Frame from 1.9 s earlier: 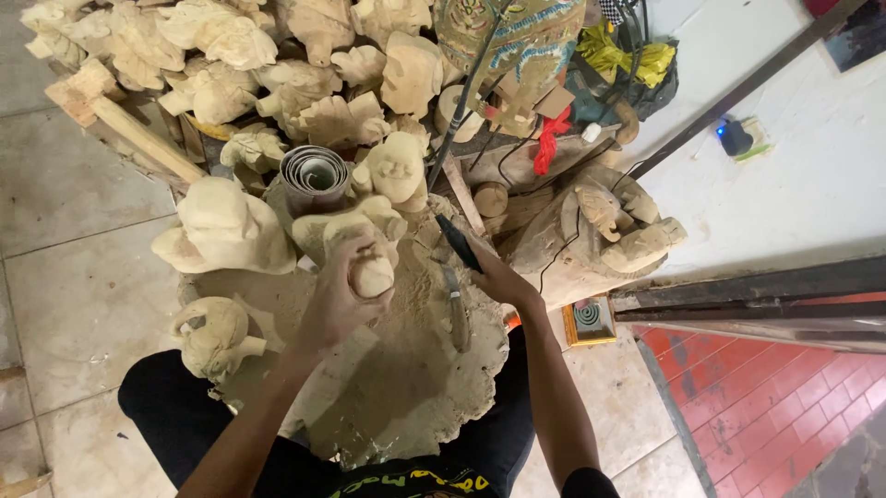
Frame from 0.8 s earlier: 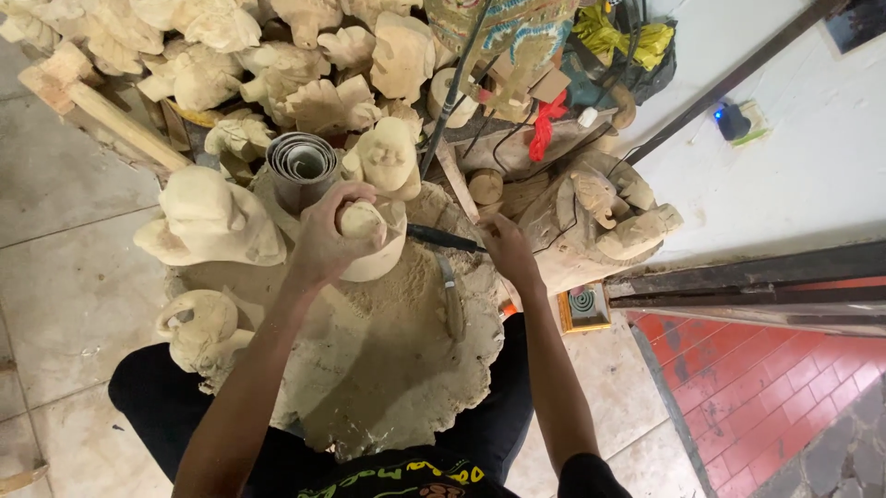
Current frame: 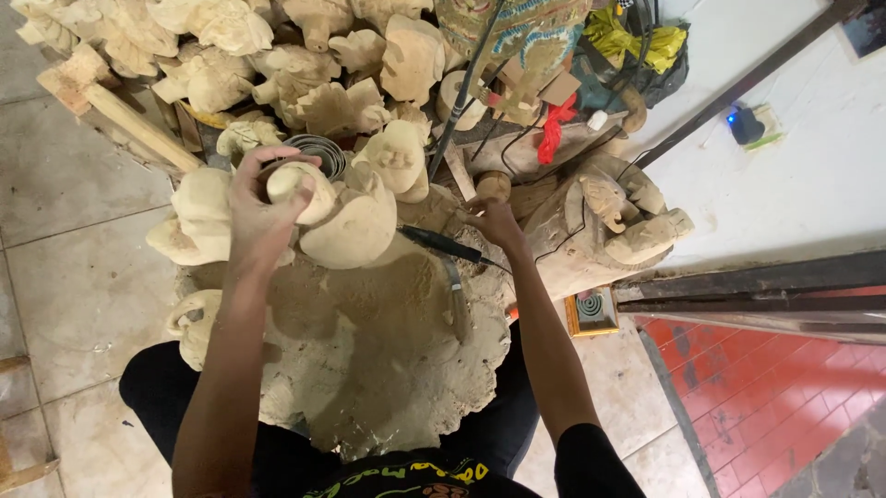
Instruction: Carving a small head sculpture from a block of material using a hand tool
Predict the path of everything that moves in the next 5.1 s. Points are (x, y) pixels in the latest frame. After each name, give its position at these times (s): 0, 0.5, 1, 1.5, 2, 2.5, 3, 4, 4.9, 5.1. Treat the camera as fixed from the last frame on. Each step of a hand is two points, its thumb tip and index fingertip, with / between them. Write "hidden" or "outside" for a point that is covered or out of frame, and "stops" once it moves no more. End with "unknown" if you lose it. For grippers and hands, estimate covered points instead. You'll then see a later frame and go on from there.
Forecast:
pale wooden head carving with round neck: (341, 217) (353, 203) (376, 208) (379, 236) (376, 236) (370, 240) (365, 231) (374, 230) stops
small piece of sandpaper: hidden (335, 254) (351, 287) (454, 227) (400, 216) (383, 211) (409, 214) stops
left hand: (314, 181)/(296, 150) (324, 162)/(305, 136) (363, 173)/(347, 149) (372, 186)/(367, 171) (389, 203)/(371, 188) (359, 209)/(350, 205) (339, 199)/(329, 195) (365, 216)/(355, 210) (372, 214)/(364, 207) (376, 211)/(367, 205)
right hand: (457, 220)/(462, 209) (366, 266)/(365, 251) (356, 280)/(355, 275) (460, 233)/(455, 241) (404, 244)/(401, 222) (392, 236)/(375, 215) (409, 231)/(415, 203) (414, 226)/(408, 207) (403, 221)/(391, 207) (418, 226)/(412, 210)

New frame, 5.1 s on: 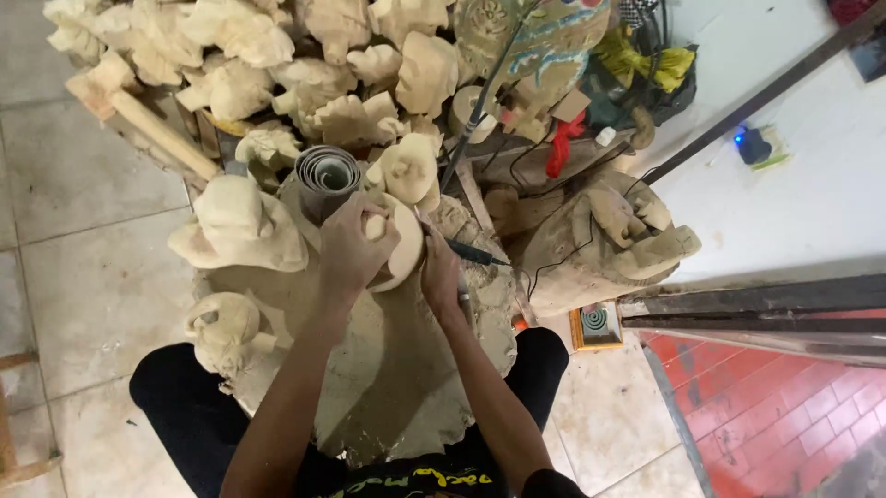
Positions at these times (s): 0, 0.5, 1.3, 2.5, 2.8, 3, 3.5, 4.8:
small piece of sandpaper: (422, 224) (412, 220) (393, 212) hidden hidden hidden hidden hidden
right hand: (428, 238)/(423, 222) (422, 246)/(419, 226) (407, 246)/(393, 227) (409, 235)/(410, 231) (410, 249)/(394, 244) (417, 237)/(408, 237) (420, 245)/(412, 229) (424, 253)/(416, 244)

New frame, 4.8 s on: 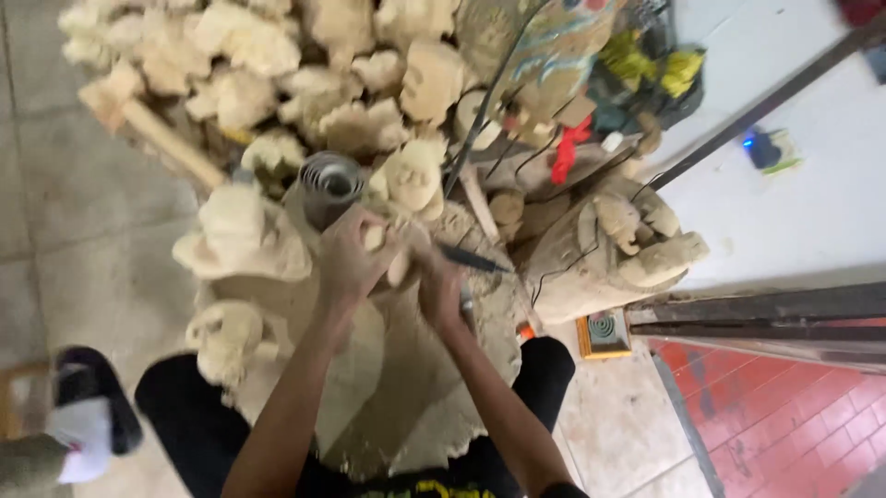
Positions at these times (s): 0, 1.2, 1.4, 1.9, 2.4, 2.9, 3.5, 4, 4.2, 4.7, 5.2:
small piece of sandpaper: hidden (415, 249) (416, 246) (419, 245) (421, 245) (421, 240) (419, 238) (417, 236) (416, 235) (434, 240) (432, 240)
left hand: (392, 231)/(382, 228) (383, 250)/(372, 243) (394, 267)/(381, 245) (395, 267)/(381, 259) (388, 270)/(377, 253) (381, 270)/(373, 252) (389, 270)/(375, 233) stops
right hand: (427, 261)/(418, 252) (413, 279)/(395, 261) (412, 273)/(405, 254) (419, 273)/(411, 259) (427, 277)/(420, 261) (423, 257)/(414, 239) (393, 260)/(382, 249) (403, 259)/(384, 243) (412, 243)/(406, 236) (435, 249)/(425, 232) (414, 242)/(412, 241)

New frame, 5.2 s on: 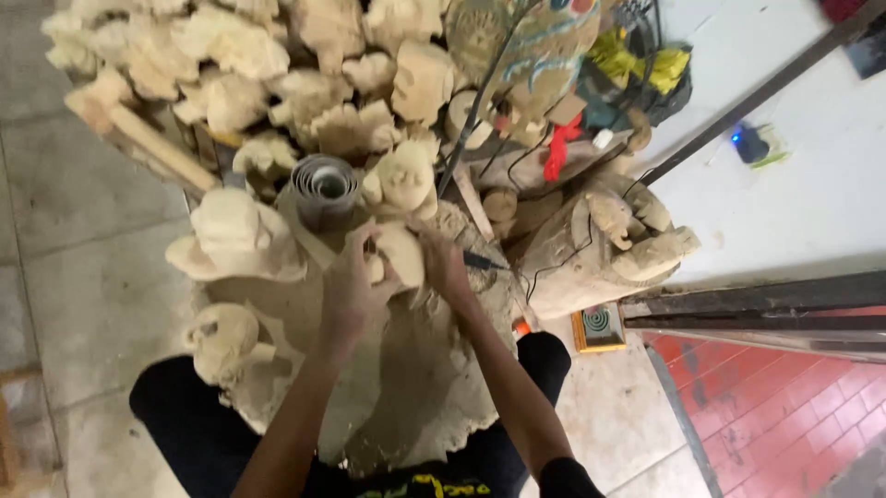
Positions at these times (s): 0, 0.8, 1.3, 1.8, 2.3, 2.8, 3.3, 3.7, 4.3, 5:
right hand: (413, 240)/(410, 239) (432, 250)/(421, 236) (432, 236)/(424, 230) (411, 247)/(404, 238) (409, 235)/(400, 227) (411, 232)/(401, 225) (415, 246)/(413, 280) (420, 261)/(415, 262) (406, 264)/(403, 244) (415, 228)/(402, 218)

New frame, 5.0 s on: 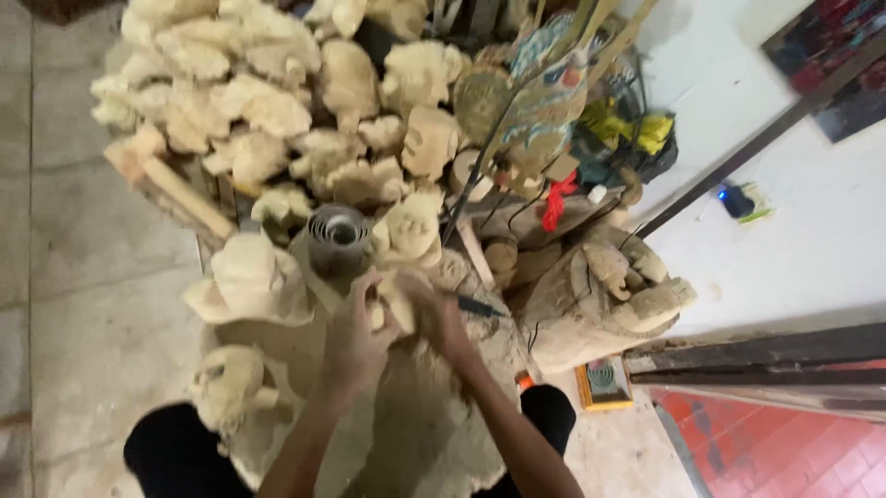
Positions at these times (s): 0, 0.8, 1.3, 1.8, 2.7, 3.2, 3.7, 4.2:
right hand: (420, 272)/(407, 264) (393, 318)/(390, 299) (410, 319)/(408, 314) (419, 302)/(409, 291) (412, 298)/(396, 280) (430, 290)/(416, 279) (415, 299)/(401, 290) (420, 292)/(406, 279)

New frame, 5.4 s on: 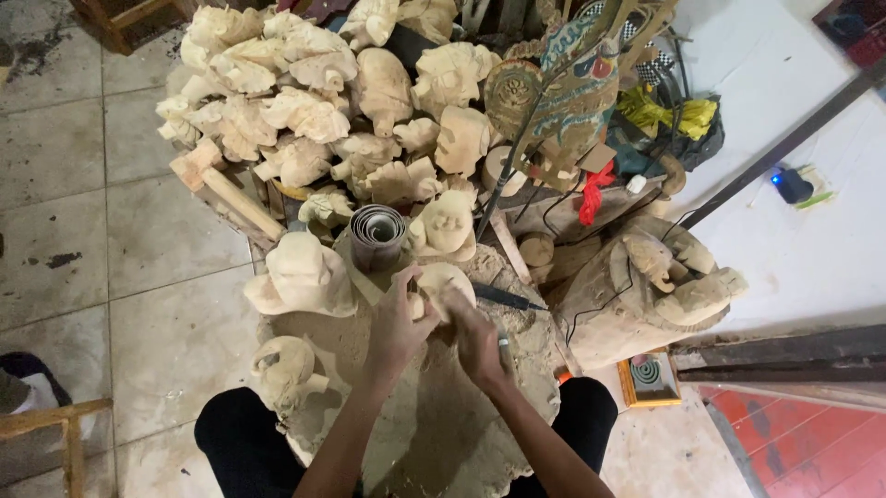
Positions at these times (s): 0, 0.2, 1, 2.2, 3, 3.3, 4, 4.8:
pale wooden head carving with round neck: (436, 292) (436, 296) (438, 291) (426, 305) (421, 299) (422, 302) (426, 303) (418, 305)
small piece of sandpaper: hidden hidden hidden (465, 271) (421, 266) (432, 271) (457, 282) (410, 263)
left hand: (427, 306)/(417, 272) (426, 308)/(416, 274) (427, 306)/(420, 272) (412, 318)/(387, 279) (429, 314)/(414, 262) (431, 312)/(418, 270) (429, 310)/(414, 264) (426, 311)/(406, 256)
right hand: (448, 313)/(436, 291) (462, 298)/(451, 285) (458, 284)/(447, 274) (476, 274)/(465, 265) (426, 279)/(424, 275) (441, 290)/(435, 288) (452, 283)/(446, 280) (419, 295)/(411, 271)

